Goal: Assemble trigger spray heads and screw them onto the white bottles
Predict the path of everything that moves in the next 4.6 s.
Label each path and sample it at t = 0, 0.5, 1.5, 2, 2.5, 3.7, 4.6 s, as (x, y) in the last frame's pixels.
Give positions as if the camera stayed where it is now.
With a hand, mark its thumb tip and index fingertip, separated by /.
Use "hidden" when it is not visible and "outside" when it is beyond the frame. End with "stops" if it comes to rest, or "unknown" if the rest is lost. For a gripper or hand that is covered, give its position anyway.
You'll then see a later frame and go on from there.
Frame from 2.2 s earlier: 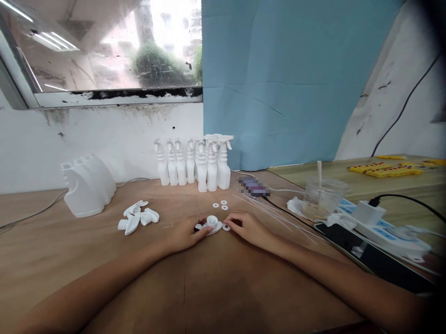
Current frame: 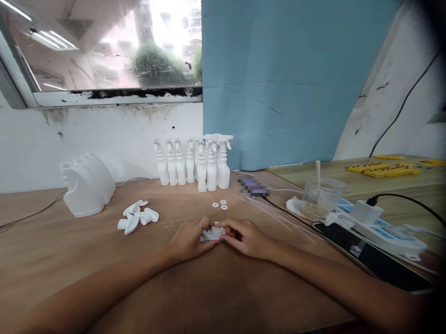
thin translucent dip tube: hidden hidden hidden (246, 206) (239, 203) (261, 198) (260, 198)
left hand: (217, 241)/(211, 231) (216, 241)/(217, 233) (212, 238)/(216, 225) (213, 238)/(216, 226) (213, 239)/(216, 221) (219, 242)/(226, 224) (219, 242)/(226, 224)
right hand: (223, 237)/(218, 228) (222, 243)/(220, 233) (239, 207)/(238, 205) (253, 209)/(247, 206) (236, 201)/(234, 195) (226, 221)/(222, 225) (225, 224)/(221, 228)

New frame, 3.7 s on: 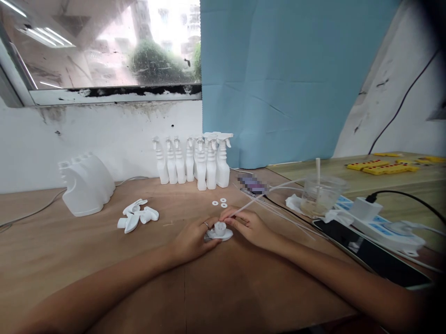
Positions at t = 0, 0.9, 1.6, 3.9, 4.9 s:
white trigger spray head: (220, 233) (219, 233) (219, 233) (256, 186) (268, 178)
thin translucent dip tube: (261, 196) (260, 196) (229, 183) (227, 200) (228, 174)
white plastic bottle: (80, 193) (80, 193) (80, 193) (89, 164) (163, 181)
left hand: (219, 240)/(226, 222) (219, 240)/(226, 222) (219, 240)/(223, 225) (97, 163)/(79, 149) (163, 192)/(170, 168)
right hand: (226, 219)/(222, 223) (225, 222)/(221, 226) (219, 219)/(222, 227) (271, 184)/(246, 187) (270, 176)/(261, 170)

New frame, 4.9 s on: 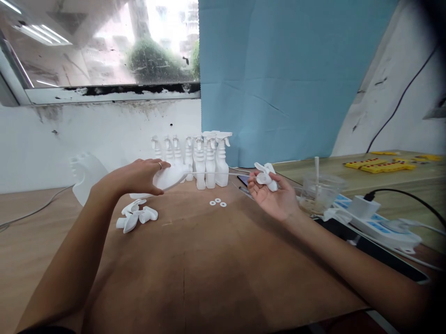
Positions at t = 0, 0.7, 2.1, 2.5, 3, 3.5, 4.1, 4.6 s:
white trigger spray head: (266, 177) (265, 180) (267, 180) (255, 185) (241, 203) (244, 198) (244, 199) (246, 200)
thin translucent dip tube: (226, 173) (228, 174) (228, 176) (221, 192) hidden hidden hidden hidden
white plastic bottle: (162, 180) (163, 182) (165, 185) (180, 200) (196, 225) (198, 219) stops
left hand: (161, 192)/(168, 167) (162, 195)/(171, 168) (164, 197)/(174, 172) (176, 210)/(189, 188) (204, 236)/(207, 215) (210, 232)/(213, 207) stops
right hand: (269, 175)/(259, 169) (267, 177)/(256, 171) (269, 178)/(261, 172) (248, 188)/(239, 184) (232, 215)/(231, 200) (235, 201)/(235, 195) stops

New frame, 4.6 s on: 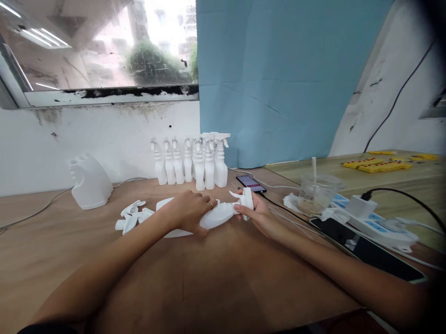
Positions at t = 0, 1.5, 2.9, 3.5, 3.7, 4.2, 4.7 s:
white trigger spray head: (245, 201) (256, 198) (187, 147) stops
white plastic bottle: (197, 218) (211, 245) (188, 174) stops
white trigger spray head: (145, 214) (145, 214) (145, 214) (145, 214) (158, 216) (213, 229) (203, 221)
small white ring gasket: (222, 206) (222, 206) (222, 206) (222, 206) (222, 206) (219, 210) (207, 213)
left hand: (206, 234)/(212, 207) (234, 254)/(230, 216) (193, 163)/(182, 161) (160, 206)/(154, 204) (149, 222)/(154, 220) (209, 242)/(221, 230) (200, 215)/(202, 224)
right hand: (236, 205)/(237, 194) (252, 206)/(236, 197) (226, 224)/(219, 210) (226, 224)/(219, 210) (226, 224)/(219, 210) (224, 223)/(217, 214) (223, 229)/(209, 213)

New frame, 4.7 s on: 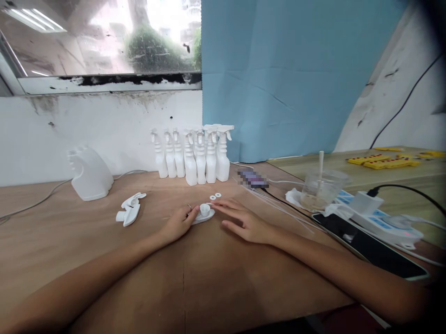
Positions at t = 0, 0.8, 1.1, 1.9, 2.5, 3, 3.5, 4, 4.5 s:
white trigger spray head: (204, 214) (206, 218) (207, 219) (210, 223) (210, 224) (210, 223) (211, 224) (216, 230) (217, 230)
thin translucent dip tube: hidden hidden hidden hidden (247, 199) (263, 179) (240, 181) (251, 184) (244, 179)
curved translucent dip tube: hidden hidden hidden hidden (272, 224) (261, 221) stops
left hand: (201, 208)/(203, 217) (207, 225)/(207, 212) (205, 226)/(209, 218) (208, 231)/(209, 217) (207, 231)/(211, 217) (207, 231)/(212, 217) (208, 230)/(214, 214) (212, 239)/(220, 223) (212, 239)/(220, 222)
right hand: (224, 222)/(210, 206) (224, 229)/(209, 211) (223, 228)/(210, 216) (225, 211)/(218, 196) (253, 201)/(247, 203) (268, 171)/(271, 170) (230, 208)/(230, 210) (226, 216)/(221, 219) (222, 219)/(221, 227)

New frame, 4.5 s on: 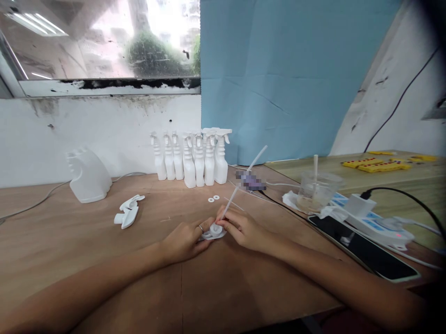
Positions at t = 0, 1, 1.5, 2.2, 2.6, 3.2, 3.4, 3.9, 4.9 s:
white trigger spray head: (214, 232) (213, 237) (211, 233) (261, 169) (243, 213) (239, 201) (267, 173) (276, 179) (281, 179)
thin translucent dip tube: (240, 182) (240, 193) (238, 200) (243, 179) (245, 169) (238, 170) (235, 170) (229, 172) (230, 167)
white plastic bottle: (86, 180) (86, 180) (48, 147) (139, 162) (142, 171) (149, 178) (156, 181) (156, 182) (153, 179)
left hand: (209, 241)/(217, 224) (80, 142)/(55, 144) (75, 147)/(38, 151) (144, 177)/(144, 149) (145, 181)/(147, 156) (153, 188)/(156, 162) (161, 193)/(164, 166) (160, 194)/(166, 169) (156, 192)/(162, 164)
right hand: (219, 221)/(219, 228) (219, 215)/(228, 227) (219, 251)/(210, 229) (274, 171)/(274, 169) (242, 193)/(239, 194) (246, 200)/(231, 186) (258, 178)/(261, 169) (268, 171)/(269, 176) (276, 171)/(277, 174)

